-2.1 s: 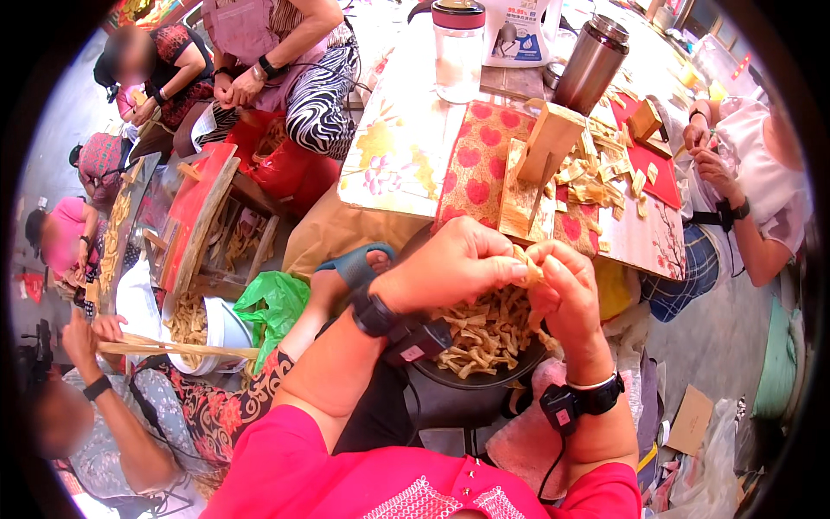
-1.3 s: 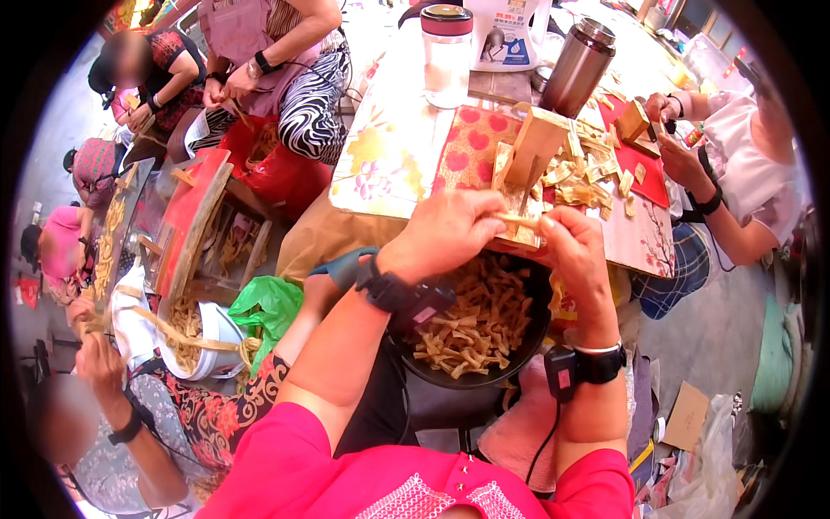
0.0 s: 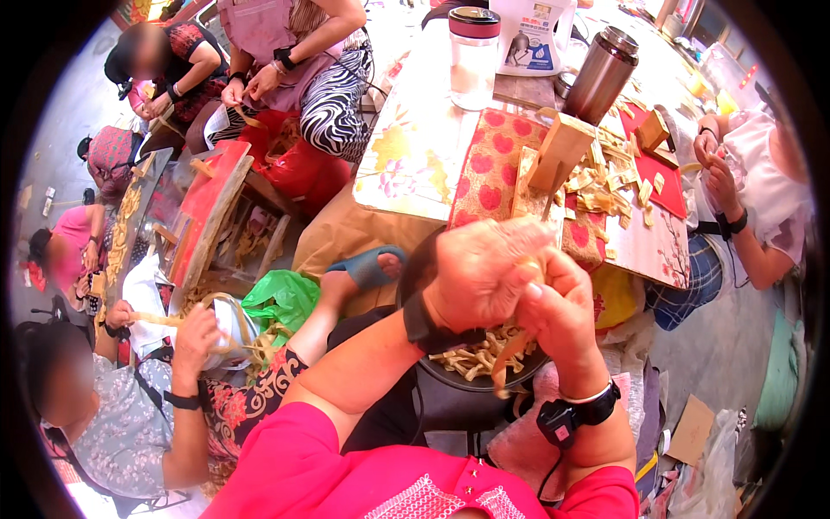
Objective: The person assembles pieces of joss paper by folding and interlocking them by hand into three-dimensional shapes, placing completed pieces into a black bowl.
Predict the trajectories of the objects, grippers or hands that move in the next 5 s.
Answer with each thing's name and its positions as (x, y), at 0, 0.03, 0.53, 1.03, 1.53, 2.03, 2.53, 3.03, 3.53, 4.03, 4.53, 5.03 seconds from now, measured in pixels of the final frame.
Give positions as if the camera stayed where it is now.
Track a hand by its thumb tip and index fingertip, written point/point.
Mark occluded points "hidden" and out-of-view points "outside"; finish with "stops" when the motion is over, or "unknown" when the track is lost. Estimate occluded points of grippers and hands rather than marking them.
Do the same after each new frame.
long tan paper-like strip: (516, 343) (517, 340) (533, 287) (528, 290) (542, 261) (550, 278) (543, 289) (541, 205) (542, 245) (486, 263) (551, 259) (529, 278)
left hand: (528, 257)/(541, 234) (537, 263)/(548, 237) (525, 273)/(529, 269) (521, 269)/(518, 264) (539, 276)/(530, 275) (518, 262)/(507, 277) (525, 299)/(517, 288) (524, 206)/(521, 196) (542, 252)/(548, 254) (463, 191)/(480, 202) (526, 274)/(549, 246) (516, 271)/(520, 270)
right hand: (531, 276)/(519, 257) (529, 275)/(522, 252) (545, 268)/(534, 283) (540, 288)/(535, 289) (557, 269)/(545, 263) (575, 281)/(572, 282) (554, 284)/(555, 289) (557, 208)/(557, 216) (549, 239)/(528, 266) (505, 276)/(499, 293) (534, 266)/(522, 256) (535, 279)/(534, 283)

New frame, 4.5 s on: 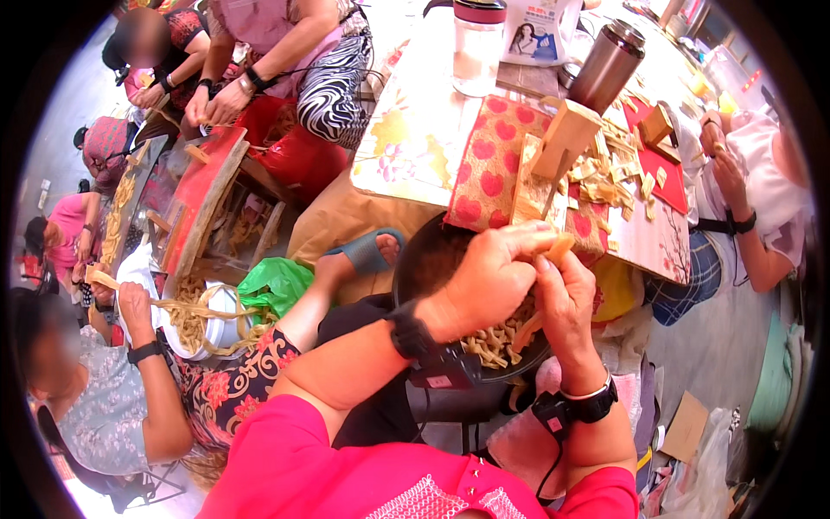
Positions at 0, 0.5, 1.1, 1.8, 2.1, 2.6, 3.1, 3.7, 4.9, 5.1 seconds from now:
long tan paper-like strip: (558, 250) (534, 269) (539, 265) (552, 287) (543, 290) (596, 262) (580, 251) (533, 289) (545, 287) (541, 277)
left hand: (532, 264)/(555, 237) (522, 261)/(526, 261) (531, 274)/(521, 264) (527, 280)/(523, 257) (530, 300)/(518, 291) (541, 286)/(526, 299) (544, 309)/(570, 261) (526, 218)/(549, 242) (532, 266)/(540, 259) (523, 267)/(533, 263)
right hand: (540, 256)/(527, 246) (541, 270)/(539, 274) (557, 269)/(543, 262) (565, 280)/(560, 277) (561, 283)/(556, 277) (632, 277)/(608, 245) (599, 255)/(564, 286) (542, 269)/(517, 313) (550, 270)/(542, 289) (550, 281)/(541, 289)

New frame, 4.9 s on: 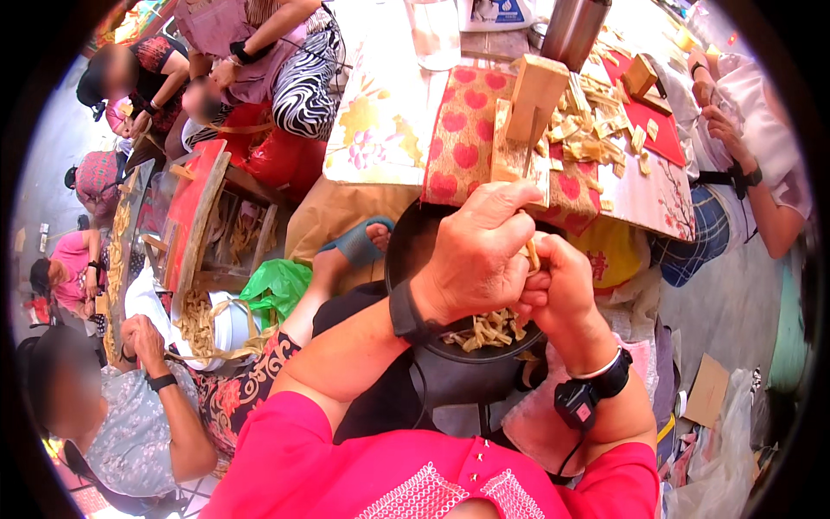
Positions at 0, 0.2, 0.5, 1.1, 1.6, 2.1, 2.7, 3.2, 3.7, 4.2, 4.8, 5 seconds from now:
long tan paper-like strip: (532, 256) (525, 245) (527, 243) (524, 233) (526, 236) (525, 241) (513, 182) (531, 172) (523, 170) (481, 249) hidden hidden
left hand: (513, 235)/(520, 227) (505, 237)/(514, 231) (505, 240)/(502, 238) (511, 246)/(498, 241) (490, 220)/(476, 254) (500, 247)/(490, 242) (496, 196)/(491, 177) (512, 182)/(511, 155) (505, 177)/(498, 158) (478, 251)/(460, 244) (443, 276)/(445, 272) (461, 279)/(456, 281)
right hand: (537, 237)/(529, 259) (535, 249)/(527, 258) (523, 245)/(519, 244) (542, 234)/(525, 236) (568, 245)/(563, 254) (551, 236)/(554, 244) (569, 168)/(570, 180) (568, 167)/(568, 170) (544, 168)/(548, 173) (617, 157)/(610, 150) (617, 175)/(606, 177) (574, 210)/(570, 206)

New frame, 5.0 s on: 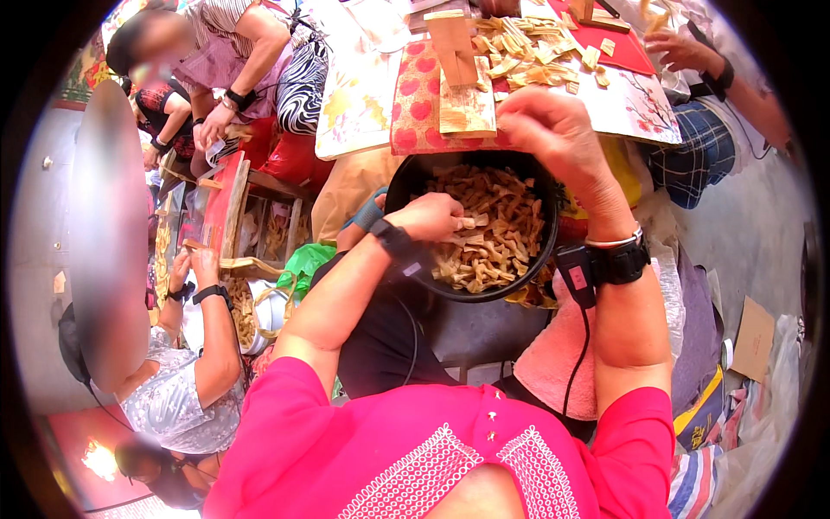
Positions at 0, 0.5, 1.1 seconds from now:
short tan folded piece: (467, 223) (428, 197) (495, 217)
left hand: (456, 226)/(453, 229) (433, 187)/(438, 205) (463, 220)/(461, 223)
right hand: (503, 122)/(500, 120) (438, 204)/(444, 189) (501, 180)/(510, 181)

